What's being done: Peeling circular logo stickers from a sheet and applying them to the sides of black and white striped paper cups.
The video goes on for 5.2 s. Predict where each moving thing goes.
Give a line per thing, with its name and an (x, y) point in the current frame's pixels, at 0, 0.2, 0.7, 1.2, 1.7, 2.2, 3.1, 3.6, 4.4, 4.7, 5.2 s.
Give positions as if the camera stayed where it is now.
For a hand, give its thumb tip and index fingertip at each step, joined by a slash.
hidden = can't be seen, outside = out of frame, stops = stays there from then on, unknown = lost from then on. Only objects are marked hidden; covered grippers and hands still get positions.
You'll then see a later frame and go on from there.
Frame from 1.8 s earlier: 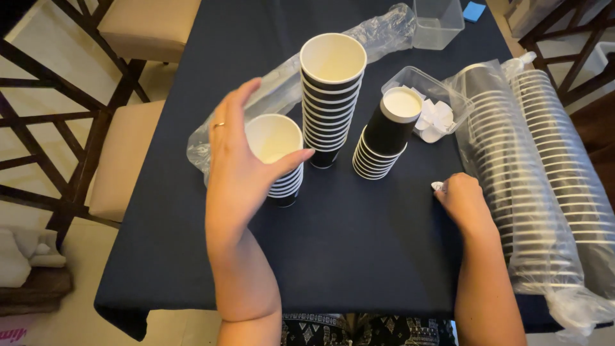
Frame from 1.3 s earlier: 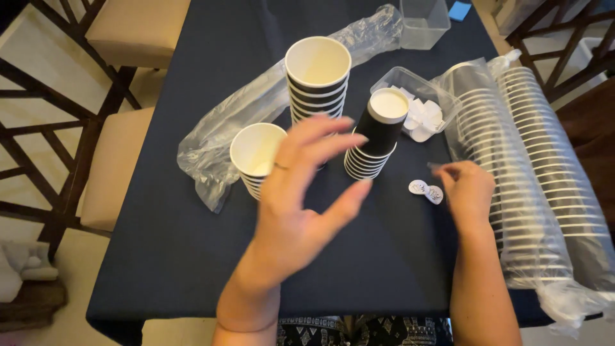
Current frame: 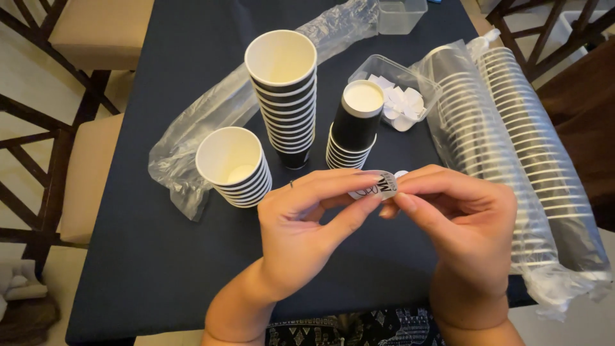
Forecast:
round white logo sticker: (374, 185) (376, 185) (373, 185) (381, 178) (381, 176) (381, 177) (377, 175) (378, 174) (370, 169) (384, 168) (374, 135)
left hand: (373, 204)/(371, 183) (374, 206)/(371, 180) (376, 203)/(369, 179) (374, 202)/(368, 178) (375, 203)/(368, 176) (376, 202)/(369, 177) (375, 203)/(369, 175) (376, 203)/(368, 175) (378, 196)/(372, 164) (380, 186)/(382, 175) (342, 158)/(342, 154)
right hand: (397, 197)/(394, 192) (400, 196)/(395, 191) (395, 195)/(391, 195) (392, 194)/(386, 196) (392, 194)/(386, 194) (396, 193)/(389, 194) (394, 192)/(387, 195) (392, 194)/(386, 194) (394, 186)/(393, 188) (392, 182)/(390, 186) (438, 89)/(436, 91)

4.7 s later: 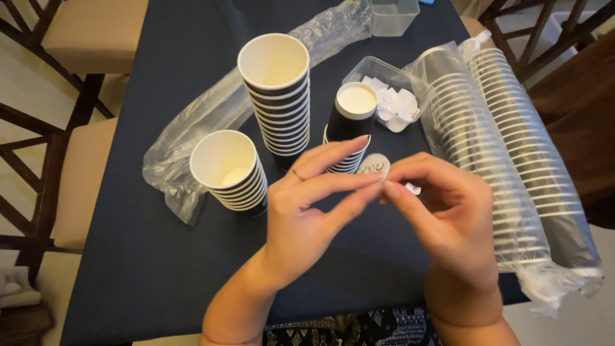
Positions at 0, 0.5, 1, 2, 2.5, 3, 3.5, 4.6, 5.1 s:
black paper cup: (353, 112) (353, 112) (353, 112) (369, 117) (356, 145) (419, 133) (419, 136) (326, 129) (321, 137)
black paper cup: hidden hidden hidden hidden hidden (343, 159) (331, 138) stops
short stack of black paper cups with white rims: (346, 161) (346, 161) (346, 161) (356, 160) (345, 184) (339, 192) (334, 184) stops
round white logo sticker: (373, 169) (348, 145) (376, 156) (388, 52) (382, 73) (564, 6) (577, 7) (512, 82) (480, 132)
left hand: (372, 187)/(374, 176) (334, 159)/(334, 155) (366, 169)/(363, 143) (358, 178)/(332, 112) (365, 192)/(339, 148) (358, 193)/(324, 150) (368, 220)/(345, 203) (338, 158)/(318, 118) (337, 160)/(308, 113)
right hand: (384, 182)/(383, 186) (431, 90)/(429, 92) (385, 140)/(383, 144) (344, 123)/(405, 56) (338, 146)/(399, 75) (427, 105)/(545, 34) (424, 105)/(552, 35) (340, 180)/(494, 122) (326, 185)/(475, 179)

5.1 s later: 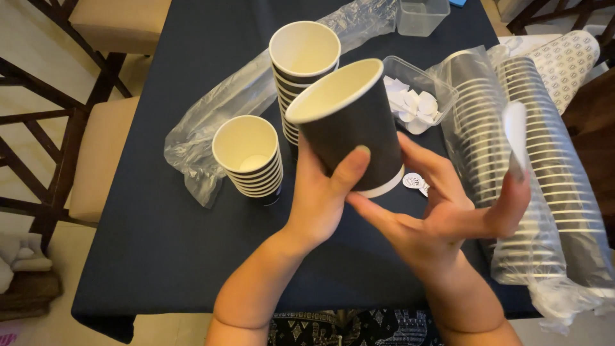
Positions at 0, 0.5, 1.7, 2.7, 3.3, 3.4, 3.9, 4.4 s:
black paper cup: (349, 128) (367, 138) (402, 155) (332, 147) (211, 93) (213, 95) (243, 121) (242, 142)
round white logo sticker: (515, 135) (427, 155) (416, 180) (339, 165) hidden hidden hidden hidden
left hand: (362, 153)/(334, 104) (331, 130)/(350, 96) (402, 188)/(388, 118) (313, 160)/(318, 118) (250, 114)/(168, 83) (254, 118)/(159, 73) (278, 150)/(196, 75) (293, 169)/(239, 112)
right hand: (346, 178)/(508, 181) (447, 163)/(456, 155) (422, 163)/(439, 180) (395, 189)/(419, 164) (515, 102)/(592, 63) (513, 100)/(591, 63) (426, 181)/(428, 161) (426, 178)/(417, 175)

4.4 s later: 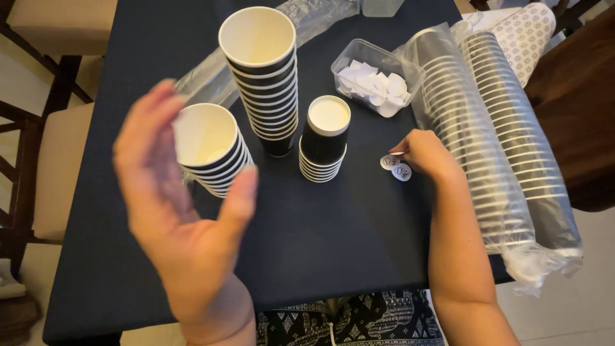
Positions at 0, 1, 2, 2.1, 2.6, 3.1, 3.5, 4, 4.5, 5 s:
round white logo sticker: (396, 155) (360, 167) (344, 161) (344, 160) (345, 161) (347, 161) (346, 159) (358, 152) (360, 152) (336, 139)
round white sticker backing paper: hidden hidden hidden hidden hidden hidden hidden hidden (370, 161) (388, 105)
left hand: (244, 164)/(175, 107) (358, 181)/(359, 174) (352, 173)/(349, 149) (353, 172)/(350, 148) (356, 172)/(351, 148) (356, 172)/(351, 149) (357, 172)/(352, 148) (372, 173)/(366, 142) (345, 155)/(348, 151) (330, 168)/(294, 126)
right hand: (400, 158)/(392, 156) (380, 173)/(380, 169) (370, 169)/(366, 167) (371, 169)/(367, 167) (374, 170)/(368, 171) (374, 170)/(367, 169) (374, 167)/(368, 169) (381, 163)/(379, 166) (389, 162)/(387, 165) (405, 104)/(403, 108)

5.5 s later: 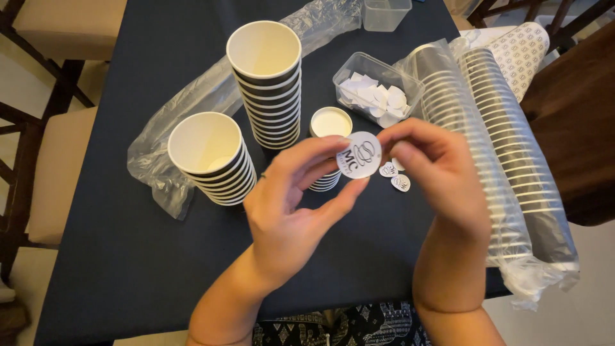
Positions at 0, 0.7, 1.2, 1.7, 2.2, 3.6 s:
black paper cup: (331, 126) (330, 137) (368, 132) (405, 111) (299, 153) (277, 122)
short stack of black paper cups with white rims: (325, 181) (329, 176) (356, 178) (342, 154) (361, 136) (361, 136)
round white logo sticker: (358, 155) (342, 79) (406, 67) (520, 58) (438, 149) (356, 202)
left hand: (362, 181)/(332, 140) (333, 190)/(303, 131) (376, 171)/(350, 119) (366, 166)/(332, 102) (316, 196)/(307, 109) (296, 161)/(258, 108)
right hand: (393, 147)/(376, 145) (314, 147)/(350, 78) (350, 123)/(409, 66) (405, 127)/(532, 79) (321, 216)/(443, 159) (366, 214)/(367, 193)

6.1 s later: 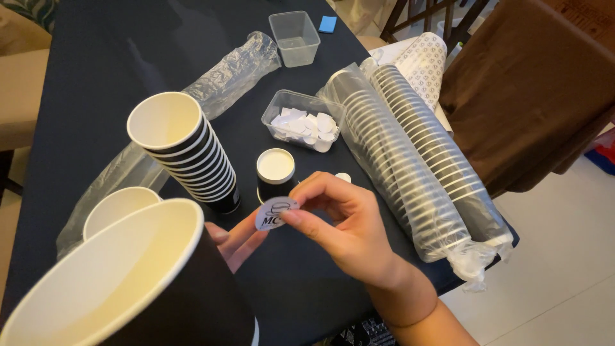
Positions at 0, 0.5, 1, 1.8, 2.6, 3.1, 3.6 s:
black paper cup: hidden hidden (162, 257) (183, 228) (185, 233) (193, 231) (246, 217)
round white logo sticker: (277, 212) (303, 187) (311, 188) (318, 193) (317, 199) (318, 204) (317, 214)
right hand: (286, 214)/(290, 209) (310, 189)/(314, 186) (317, 191)/(322, 186) (321, 196)/(327, 190) (320, 201)/(329, 194) (323, 203)/(326, 196) (322, 211)/(326, 209)

